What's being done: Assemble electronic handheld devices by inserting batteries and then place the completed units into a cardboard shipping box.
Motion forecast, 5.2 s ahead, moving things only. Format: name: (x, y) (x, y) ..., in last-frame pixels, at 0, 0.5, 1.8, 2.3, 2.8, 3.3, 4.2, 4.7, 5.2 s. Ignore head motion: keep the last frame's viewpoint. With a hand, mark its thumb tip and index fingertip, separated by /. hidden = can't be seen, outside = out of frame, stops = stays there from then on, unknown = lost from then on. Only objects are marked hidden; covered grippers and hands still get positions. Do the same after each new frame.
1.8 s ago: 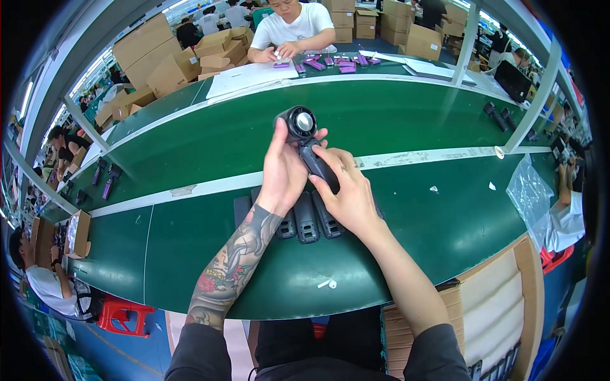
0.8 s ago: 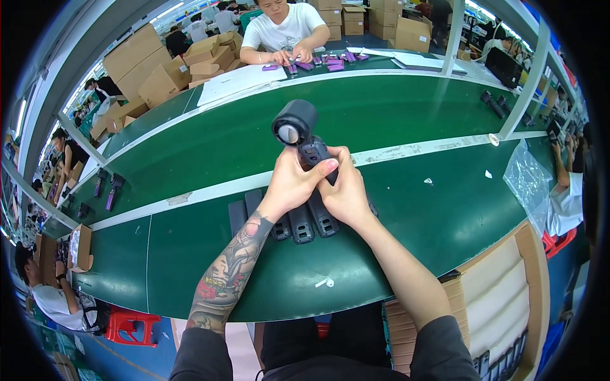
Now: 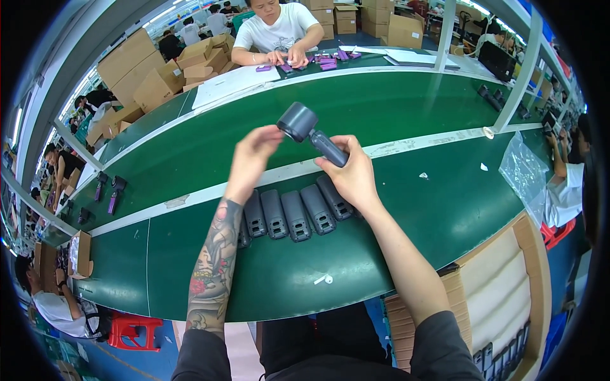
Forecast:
dark handheld fan body with purple battery: (311, 133) (350, 128) (393, 110) stops
dark handheld fan body with purple battery: (116, 193) (116, 193) (116, 193) (127, 183) (173, 147) (254, 149) (264, 149) (263, 151) (286, 147)
dark gray plastic handle cover: (330, 150) (354, 137) (396, 119) stops
dark gray plastic handle cover: (243, 231) (243, 231) (255, 190) (276, 179) (278, 173) (282, 167) (275, 166) (275, 167) (289, 167)
left hand: (272, 144)/(279, 132) (215, 159)/(221, 154) (130, 209)/(117, 206) (136, 196)/(131, 200) (180, 139)/(195, 135) (249, 148)/(262, 139) (277, 166)/(275, 145) (290, 175)/(277, 144) (299, 194)/(292, 149)
right hand: (326, 155)/(333, 143) (356, 135)/(347, 139) (256, 181)/(255, 169) (287, 164)/(275, 161) (288, 161)/(276, 156) (285, 175)/(286, 152) (276, 186)/(281, 153) (282, 187)/(282, 162) (284, 173)/(281, 165)

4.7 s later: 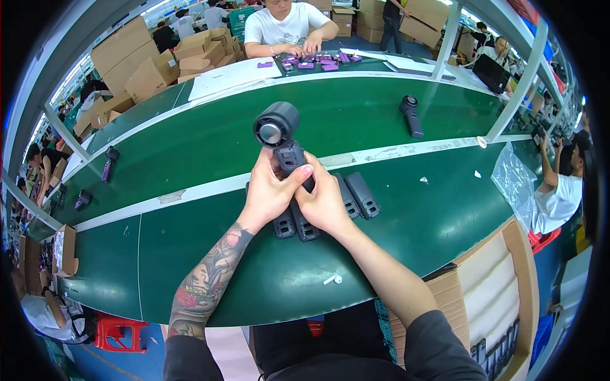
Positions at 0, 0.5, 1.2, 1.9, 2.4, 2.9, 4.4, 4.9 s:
dark handheld fan body with purple battery: (285, 146) (310, 144) (288, 147) (330, 118) stops
dark handheld fan body with purple battery: (110, 163) (110, 163) (110, 163) (110, 163) (110, 163) (110, 163) (140, 146) (166, 131)
dark gray plastic handle cover: (294, 163) (309, 165) (299, 168) (333, 128) stops
dark gray plastic handle cover: (255, 204) (255, 204) (255, 204) (255, 204) (255, 204) (248, 218) (312, 175) (291, 180)
dark gray plastic handle cover: hidden hidden hidden (200, 130) (200, 130) (140, 174) (213, 222) (213, 222)
left hand: (305, 172)/(291, 141) (313, 192)/(306, 147) (281, 157)/(288, 148) (237, 153)/(246, 157) (169, 164)/(155, 153) (149, 173)/(148, 167) (146, 161)/(133, 160) (166, 146)/(175, 141)
right hand: (295, 184)/(295, 159) (300, 170)/(295, 162) (292, 178)/(297, 162) (317, 161)/(317, 144) (270, 227)/(254, 215) (268, 238)/(249, 228) (316, 159)/(297, 156) (294, 168)/(282, 160)

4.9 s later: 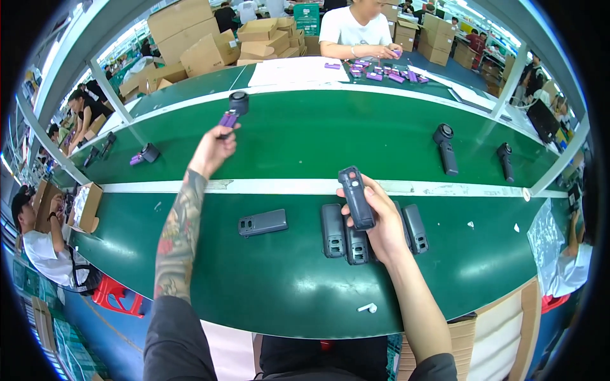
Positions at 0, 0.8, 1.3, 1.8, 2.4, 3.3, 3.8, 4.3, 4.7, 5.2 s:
dark handheld fan body with purple battery: (233, 112) (356, 164) (366, 166) (357, 171) (412, 155) (437, 154) stops
dark handheld fan body with purple battery: (145, 154) (145, 154) (145, 154) (145, 154) (145, 154) (177, 143) (188, 142) (225, 174) (289, 218) (289, 230)
dark gray plastic handle cover: (356, 198) (367, 186) (361, 185) (359, 185) (409, 165) (436, 165) stops
dark gray plastic handle cover: (262, 222) (262, 222) (262, 222) (262, 222) (272, 225) (289, 253) (299, 241) (337, 217) (314, 226) (307, 230)
left hand: (227, 128)/(237, 125) (338, 160)/(351, 158) (361, 178)/(363, 159) (363, 197)/(358, 176) (264, 235)/(268, 209) (182, 139)/(163, 140) (202, 140)/(188, 136) (198, 151)/(219, 151) (245, 179)/(272, 173) (297, 209)/(302, 186)
right hand: (368, 189)/(353, 176) (360, 193)/(367, 169) (354, 196)/(365, 169) (355, 202)/(362, 178) (384, 182)/(381, 174) (300, 259)/(286, 246) (304, 250)/(289, 232) (321, 231)/(319, 198) (314, 235)/(310, 209) (311, 238)/(314, 208)

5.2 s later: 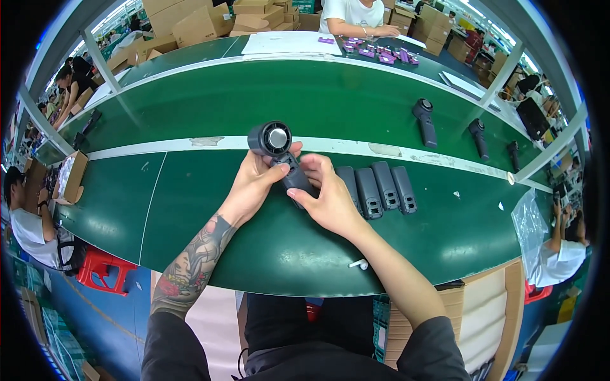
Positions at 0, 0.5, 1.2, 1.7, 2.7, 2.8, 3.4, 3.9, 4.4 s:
dark handheld fan body with purple battery: (282, 157) (274, 162) (321, 139) (364, 128) (416, 113) stops
dark gray plastic handle cover: (295, 176) (290, 176) (329, 163) (365, 141) (419, 123) stops
dark gray plastic handle cover: (404, 190) (404, 190) (404, 190) (403, 186) (402, 179) (403, 176) (395, 182) (389, 180) (389, 180)
left hand: (283, 161)/(288, 141) (296, 186)/(296, 156) (275, 162)/(287, 163) (277, 164)/(287, 166) (279, 174)/(286, 175) (279, 171)/(286, 171) (280, 167)/(287, 168) (281, 166)/(294, 162) (275, 165)/(287, 162)
right hand: (296, 193)/(299, 162) (293, 195)/(291, 166) (334, 154)/(317, 148) (374, 141)/(358, 134) (405, 180)/(409, 166) (404, 177)/(411, 163) (399, 172)/(399, 163) (427, 159)/(419, 158) (429, 157)/(419, 155)

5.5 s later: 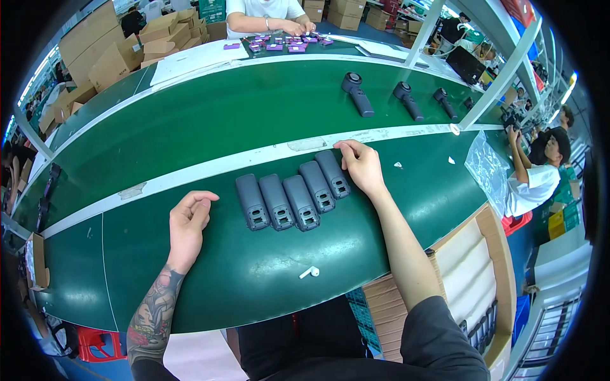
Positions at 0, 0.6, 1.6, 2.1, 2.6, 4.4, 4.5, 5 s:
dark gray plastic handle cover: (333, 173) (333, 173) (321, 173) (318, 173) (314, 173) (306, 180) (305, 180) (299, 177)
left hand: (206, 203)/(216, 200) (206, 202)/(215, 200) (204, 203)/(214, 200) (202, 202)/(211, 200) (199, 202)/(207, 200) (188, 200)/(197, 197) (188, 200)/(197, 197) unknown
right hand: (346, 148)/(337, 149) (339, 151)/(334, 150) (323, 158)/(322, 151) (319, 158)/(318, 150) (314, 158)/(313, 151) (304, 164)/(303, 160) (303, 164)/(303, 160) (297, 161)/(298, 156)

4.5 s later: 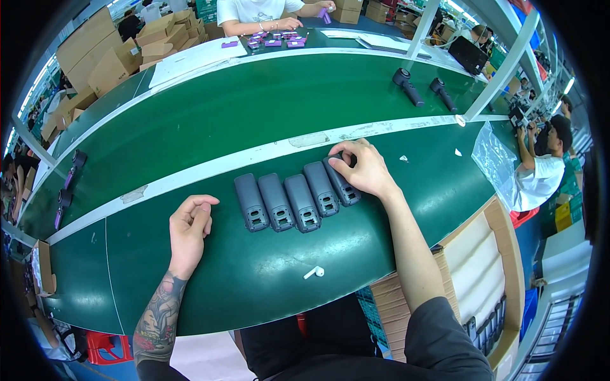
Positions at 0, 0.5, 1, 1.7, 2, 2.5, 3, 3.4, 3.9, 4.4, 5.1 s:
dark handheld fan body with purple battery: (63, 207) (63, 207) (63, 207) (63, 207) (63, 207) (63, 207) (72, 195) (91, 169) (163, 181) (164, 193) (176, 178)
dark gray plastic handle cover: (252, 202) (252, 202) (252, 202) (247, 201) (222, 212) (194, 237) (237, 172) (228, 156) (228, 175) (221, 179) (214, 189)
right hand: (338, 162)/(336, 158) (330, 159)/(331, 154) (328, 159)/(328, 154) (246, 192)/(235, 187) (220, 203)/(211, 195) (213, 232)/(195, 217) (252, 183)/(233, 172) (251, 153)/(226, 148) (239, 174)/(226, 158) (233, 198)/(224, 173) (227, 212)/(214, 180)

